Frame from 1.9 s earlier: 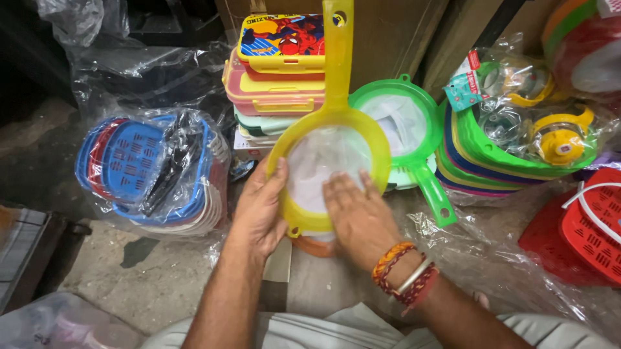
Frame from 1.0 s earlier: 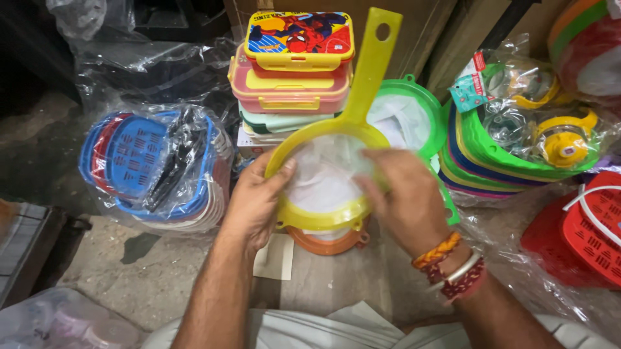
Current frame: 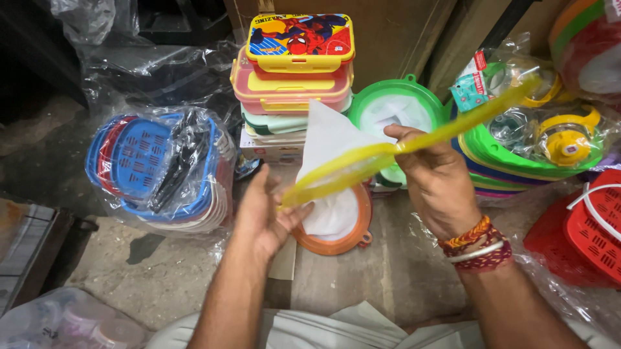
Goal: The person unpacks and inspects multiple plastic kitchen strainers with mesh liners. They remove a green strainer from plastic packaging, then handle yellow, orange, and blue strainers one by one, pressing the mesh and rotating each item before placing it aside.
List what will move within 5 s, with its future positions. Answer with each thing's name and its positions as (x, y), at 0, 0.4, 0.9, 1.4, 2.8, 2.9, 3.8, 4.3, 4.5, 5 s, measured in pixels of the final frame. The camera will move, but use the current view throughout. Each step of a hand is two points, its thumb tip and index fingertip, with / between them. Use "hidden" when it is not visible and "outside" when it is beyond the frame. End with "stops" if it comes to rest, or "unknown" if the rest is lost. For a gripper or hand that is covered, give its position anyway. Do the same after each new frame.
yellow strainer with white mesh: (340, 167) (345, 174) (331, 164) (332, 177) (338, 168) (338, 168) (346, 165) (356, 168) (357, 172) (357, 174)
left hand: (270, 174)/(287, 177) (292, 175)/(309, 168) (278, 176)/(289, 167) (274, 169)/(277, 166) (258, 150)/(257, 137) (260, 150)/(256, 137) (264, 152)/(266, 138) (267, 155)/(271, 147) (267, 160)/(272, 152) (268, 166)/(270, 158)
right hand: (397, 155)/(394, 141) (384, 165)/(386, 137) (389, 159)/(364, 147) (389, 157)/(368, 154) (399, 150)/(375, 144) (398, 150)/(375, 144) (405, 146)/(383, 139) (415, 143)/(390, 139) stops

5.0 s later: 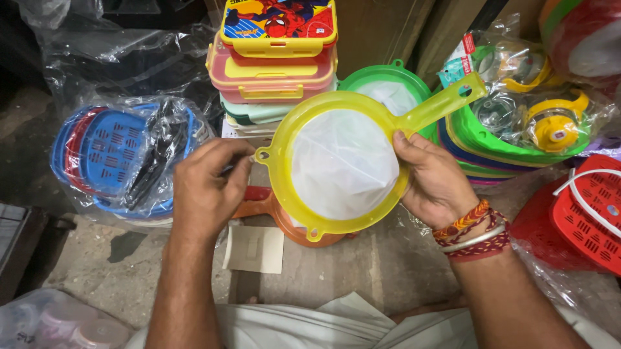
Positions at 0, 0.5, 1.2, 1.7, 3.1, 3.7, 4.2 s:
yellow strainer with white mesh: (342, 163) (342, 165) (339, 151) (337, 158) (304, 159) (293, 155) (300, 157)
left hand: (246, 157)/(247, 149) (251, 167)/(247, 162) (249, 146)/(256, 146) (249, 151)/(252, 150) (240, 139)/(258, 138) (225, 137)/(247, 135) (232, 137)/(250, 137)
right hand: (398, 131)/(374, 124) (396, 131)/(374, 126) (401, 125)/(377, 116) (397, 129)/(371, 125) (340, 153)/(346, 121) (278, 151)/(317, 101) (257, 180)/(271, 121)

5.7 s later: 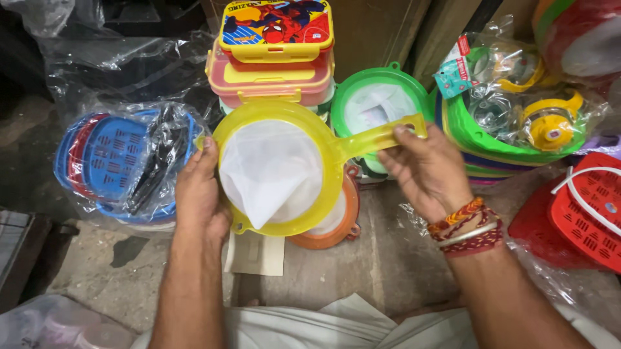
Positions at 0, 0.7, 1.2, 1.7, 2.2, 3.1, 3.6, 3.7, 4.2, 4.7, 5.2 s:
yellow strainer with white mesh: (276, 167) (288, 147) (311, 177) (311, 185) (309, 163) (279, 167) (282, 137) (293, 135) (296, 155) (290, 120) (366, 66)
left hand: (211, 139)/(230, 137) (221, 147)/(218, 136) (265, 146)/(270, 147) (274, 158)/(276, 156) (248, 152)/(256, 142) (192, 150)/(224, 141) (180, 147)/(200, 113) (203, 140)/(210, 105) (190, 135)/(241, 127) (246, 138)/(256, 132) (287, 149)/(296, 123)
right hand: (400, 128)/(400, 129) (350, 158)/(334, 146) (351, 150)/(344, 151) (343, 157)/(339, 153) (362, 146)/(351, 144) (331, 213)/(313, 183) (348, 164)/(333, 165) (352, 163)/(336, 166) (372, 141)/(360, 147) (319, 193)/(342, 171) (342, 167)/(367, 131)

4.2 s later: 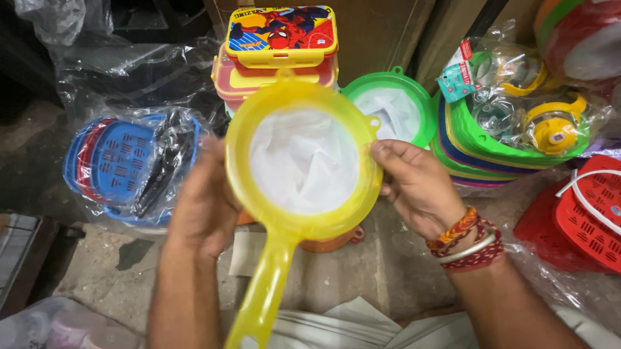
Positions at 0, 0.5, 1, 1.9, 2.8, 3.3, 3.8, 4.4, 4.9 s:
yellow strainer with white mesh: (304, 160) (299, 126) (374, 74) (391, 110) stops
orange strainer with white mesh: (323, 224) (323, 224) (323, 224) (323, 224) (331, 207) (331, 208) (324, 200) (333, 205) (335, 203)
left hand: (203, 140)/(251, 132) (256, 143)/(265, 137) (296, 154)/(304, 128) (283, 177)/(289, 182) (290, 191)/(285, 191) (295, 196)/(275, 187) (286, 184)/(265, 176) (290, 187)/(275, 188) (291, 180)/(291, 185)
right hand: (379, 147)/(367, 152) (327, 197)/(349, 176) (349, 172)/(375, 137) (404, 167)/(415, 153) (401, 167)/(415, 148) (352, 212)/(361, 206) (354, 196)/(359, 182) (361, 188)/(370, 180) (362, 180)/(370, 173)

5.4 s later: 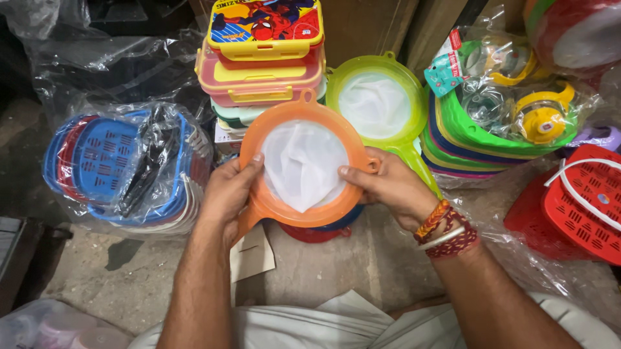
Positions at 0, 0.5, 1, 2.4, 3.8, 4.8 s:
orange strainer with white mesh: (304, 165) (314, 146) (307, 136) (310, 123) (304, 130) (326, 106)
blue strainer with white mesh: (328, 215) (324, 252) stops
left hand: (261, 156)/(270, 160) (288, 168)/(293, 164) (267, 145)/(281, 159) (273, 157)/(281, 159) (302, 189)/(312, 189) (247, 159)/(292, 154)
right hand: (342, 169)/(338, 161) (364, 148)/(367, 131) (346, 164)/(346, 139) (372, 141)/(403, 107) (368, 139)/(368, 143) (348, 174)/(336, 156)

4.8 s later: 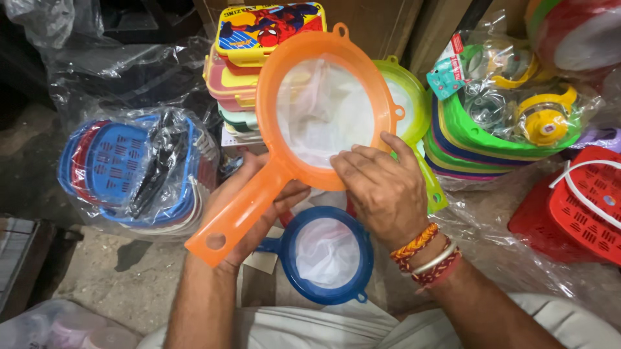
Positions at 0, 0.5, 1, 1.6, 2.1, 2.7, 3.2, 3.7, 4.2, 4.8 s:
orange strainer with white mesh: (325, 111) (295, 127) (294, 135) (285, 129) (280, 129) (286, 139) (287, 132) (296, 133) (286, 137) (293, 146)
left hand: (249, 162)/(293, 157) (285, 166)/(294, 161) (279, 178)/(282, 176) (290, 176)/(281, 156) (273, 179)/(267, 151) (265, 181)/(263, 153) (287, 178)/(285, 158) (268, 176)/(274, 154) (266, 164)/(269, 153) (270, 168)/(265, 150)
right hand: (347, 177)/(336, 159) (315, 199)/(305, 172) (307, 223)/(298, 189) (328, 205)/(309, 181) (313, 206)/(321, 165) (320, 210)/(312, 179) (314, 208)/(305, 178) (337, 195)/(324, 173) (319, 207)/(301, 187) (319, 213)/(306, 197)

